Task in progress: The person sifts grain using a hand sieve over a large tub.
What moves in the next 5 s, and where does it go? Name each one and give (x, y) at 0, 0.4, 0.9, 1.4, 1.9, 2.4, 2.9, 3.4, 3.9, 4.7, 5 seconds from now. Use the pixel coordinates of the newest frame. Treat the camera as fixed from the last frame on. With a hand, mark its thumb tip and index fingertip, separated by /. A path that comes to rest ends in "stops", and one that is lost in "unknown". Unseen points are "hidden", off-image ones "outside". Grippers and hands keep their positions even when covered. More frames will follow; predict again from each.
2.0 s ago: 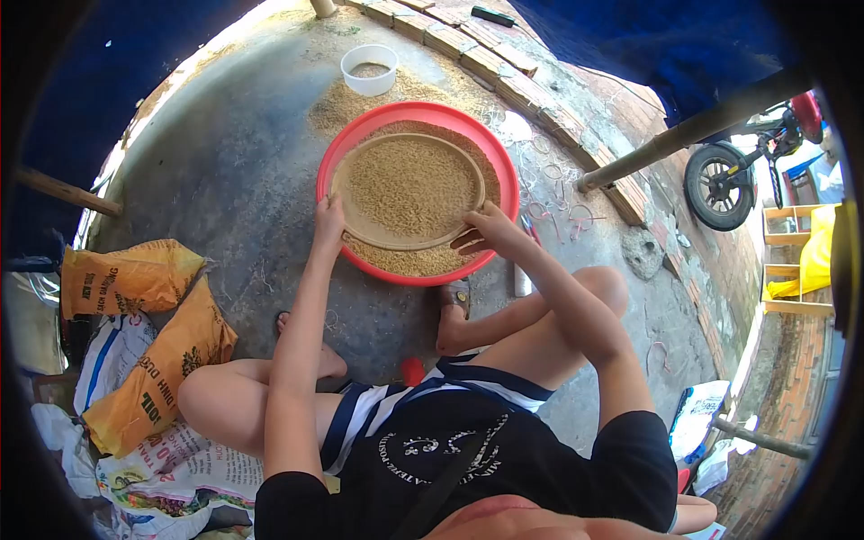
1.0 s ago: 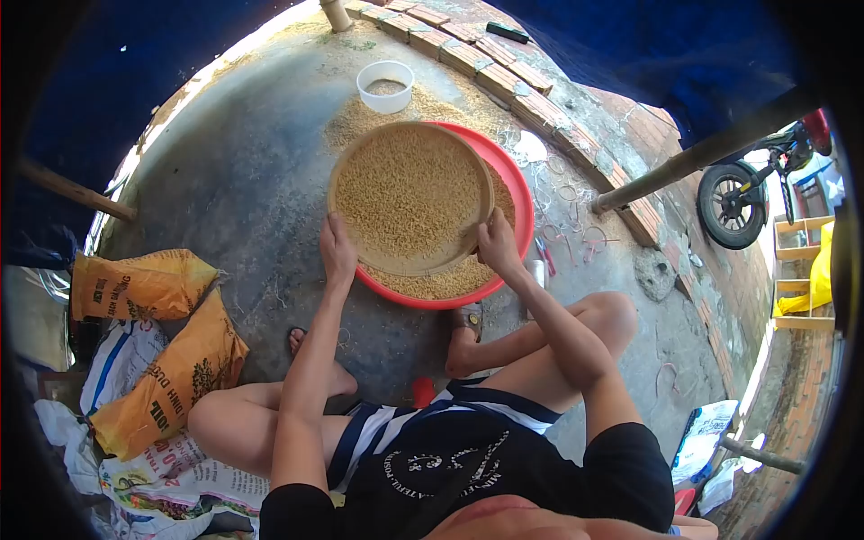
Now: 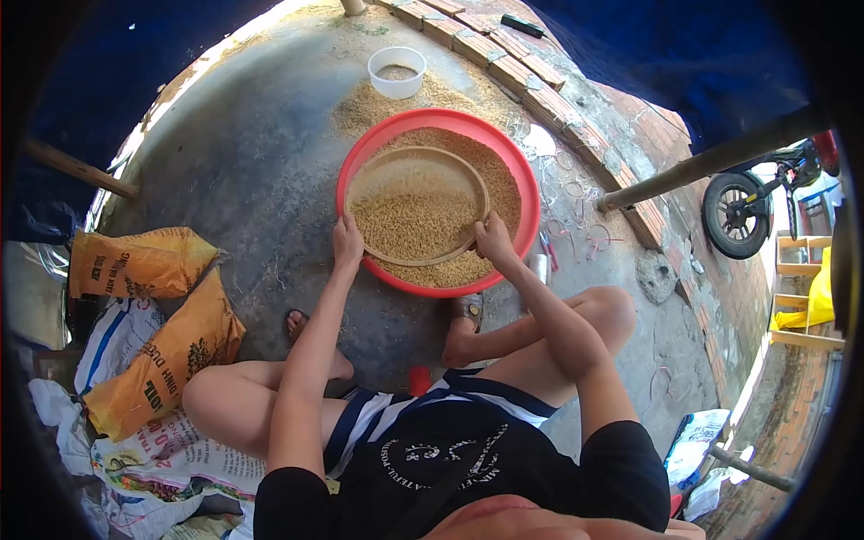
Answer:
round woven bamboo sieve: (416, 207) (418, 157) (428, 201) (412, 224) (419, 206) (413, 216) (411, 210) (406, 173) (408, 170) (408, 158) (415, 224)
left hand: (345, 213)/(351, 214) (330, 185)/(340, 179) (357, 205)/(363, 212) (340, 215)/(353, 223) (352, 215)/(354, 219) (346, 221)/(351, 230) (346, 215)/(345, 218) (328, 189)/(337, 190) (327, 189)/(337, 189) (328, 185)/(337, 178) (350, 220)/(353, 233)
right hand: (479, 220)/(483, 217) (492, 204)/(498, 198) (488, 230)/(490, 231) (462, 247)/(462, 252) (479, 227)/(485, 223) (470, 230)/(473, 230) (470, 225)/(472, 226) (474, 207)/(476, 196) (480, 205)/(483, 198) (478, 203)/(484, 195) (473, 239)/(473, 238)

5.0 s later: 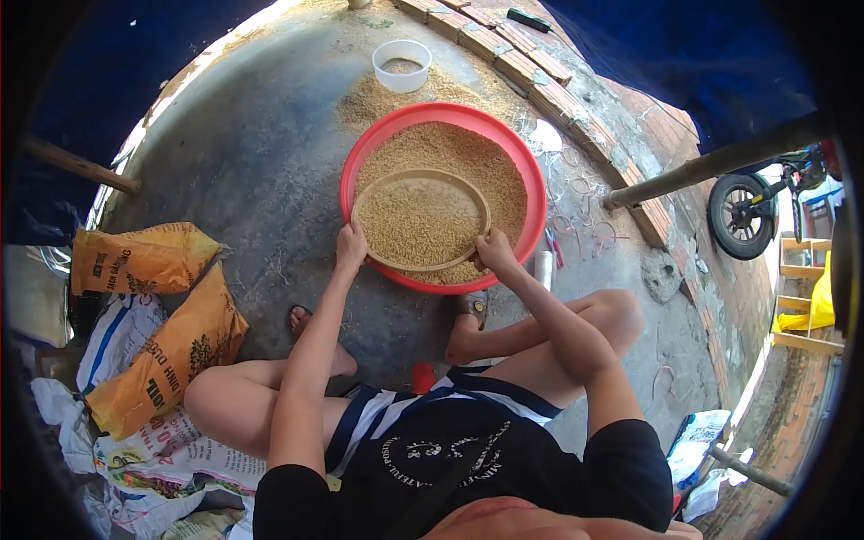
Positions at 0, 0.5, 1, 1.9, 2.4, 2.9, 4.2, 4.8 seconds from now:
round woven bamboo sieve: (420, 220) (424, 228) (427, 204) (409, 201) (412, 212) (411, 194) (417, 203) (425, 226)
left hand: (354, 216)/(357, 228) (357, 215)/(360, 228) (358, 205)/(359, 211) (338, 207)/(342, 213) (343, 214)/(349, 226) (339, 202)/(343, 210) (347, 209)/(350, 215) (359, 213)/(359, 223)
right hand: (479, 235)/(479, 234) (476, 253)/(476, 254) (486, 227)/(486, 228) (471, 221)/(472, 221) (472, 224)/(472, 226) (472, 213)/(473, 207) (480, 220)/(482, 221) (478, 250)/(471, 262)

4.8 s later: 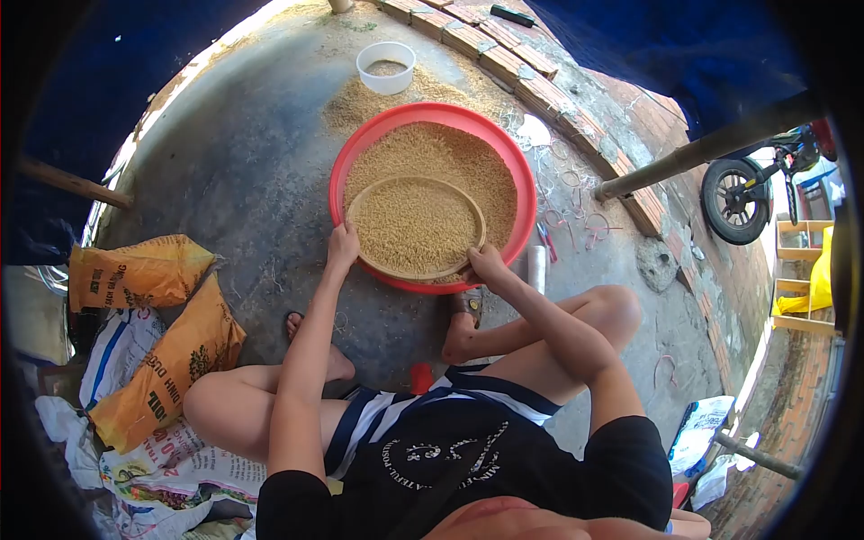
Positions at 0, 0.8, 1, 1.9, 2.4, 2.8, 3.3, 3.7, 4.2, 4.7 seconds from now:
round woven bamboo sieve: (414, 227) (404, 206) (397, 162) (404, 218) (402, 181) (403, 169) (405, 216) (404, 177) (415, 183) (393, 206)
left hand: (348, 217)/(349, 227) (333, 216)/(339, 219) (310, 192)/(320, 188) (337, 224)/(342, 230) (323, 195)/(332, 201) (319, 195)/(333, 195) (337, 219)/(341, 227) (326, 193)/(333, 195) (338, 186)/(344, 194) (326, 209)/(341, 215)
right hand: (468, 248)/(462, 260) (466, 225)/(465, 229) (472, 203)/(475, 201) (463, 232)/(462, 251) (471, 207)/(471, 204) (476, 206)/(477, 201) (464, 232)/(460, 247) (471, 209)/(471, 206) (478, 219)/(472, 225) (451, 223)/(443, 234)

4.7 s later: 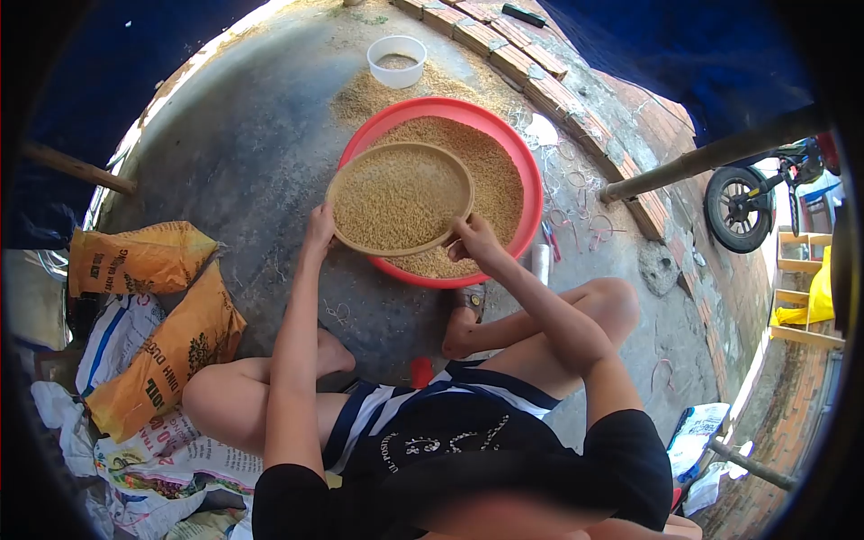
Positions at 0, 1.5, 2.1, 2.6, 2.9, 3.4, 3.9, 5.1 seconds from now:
round woven bamboo sieve: (401, 198) (414, 196) (411, 206) (410, 156) (415, 211) (413, 189) (422, 188) (414, 184)
left hand: (333, 199)/(347, 205) (342, 202)/(346, 207) (341, 209)/(344, 214) (325, 184)/(330, 177) (348, 210)/(353, 221) (337, 196)/(343, 198) (348, 184)/(353, 193) (337, 194)/(342, 196)
right hand: (459, 217)/(451, 228) (476, 216)/(477, 219) (469, 225)/(467, 232) (484, 198)/(482, 192) (472, 227)/(471, 241) (472, 217)/(471, 219) (480, 221)/(472, 230) (474, 213)/(477, 213)

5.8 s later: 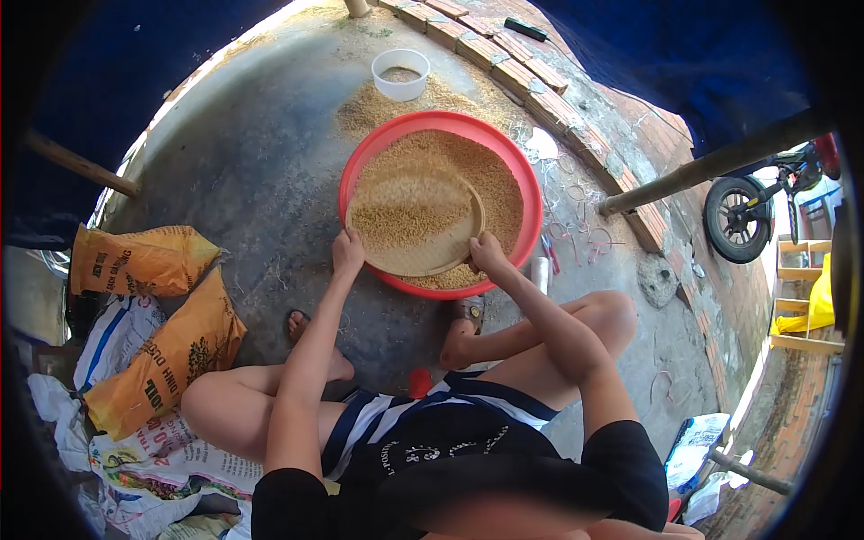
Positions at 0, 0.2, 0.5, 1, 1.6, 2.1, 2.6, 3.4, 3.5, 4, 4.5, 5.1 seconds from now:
round woven bamboo sieve: (414, 221) (411, 196) (414, 193) (412, 162) (412, 158) (413, 169) (413, 202) (412, 160) (412, 184) (413, 159) (424, 212) (405, 221)
left hand: (350, 221)/(352, 229) (339, 206)/(341, 216) (341, 205)/(346, 203) (328, 189)/(337, 189) (327, 190)/(338, 192) (332, 191)/(341, 189) (342, 209)/(345, 216) (327, 190)/(338, 189) (339, 200)/(344, 203) (328, 189)/(335, 184) (356, 210)/(359, 221) (336, 219)/(349, 228)
right hand: (471, 238)/(469, 251) (473, 225)/(469, 232) (476, 223)/(472, 225) (478, 213)/(479, 208) (483, 209)/(481, 200) (483, 215)/(480, 207) (472, 232)/(466, 242) (484, 209)/(484, 198) (477, 217)/(474, 212) (484, 208)/(484, 204) (481, 233)/(478, 244) (450, 244)/(449, 252)

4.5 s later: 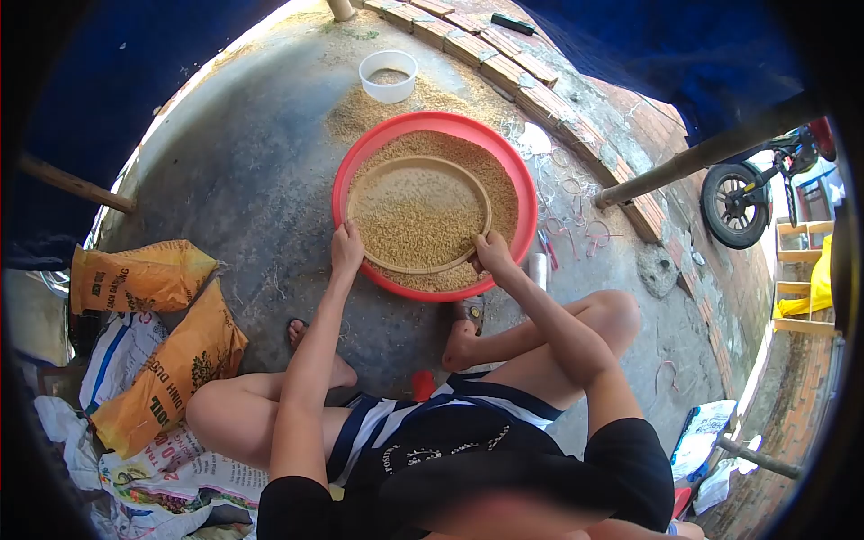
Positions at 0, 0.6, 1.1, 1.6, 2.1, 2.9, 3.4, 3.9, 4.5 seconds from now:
round woven bamboo sieve: (417, 215) (399, 225) (408, 209) (409, 226) (408, 214) (408, 206) (412, 224) stops
left hand: (349, 217)/(353, 227) (330, 226)/(344, 234) (342, 221)/(344, 228) (343, 227)/(346, 237) (341, 222)/(344, 226) (341, 221)/(343, 227) (349, 233)/(351, 241) (344, 227)/(347, 231) (354, 235)/(357, 246)
right hand: (476, 234)/(474, 245) (445, 247)/(444, 255) (468, 234)/(470, 240) (464, 241)/(463, 261) (463, 237)/(460, 238) (464, 235)/(461, 234) (465, 243)/(460, 242) (464, 235)/(459, 240) (466, 235)/(464, 242)

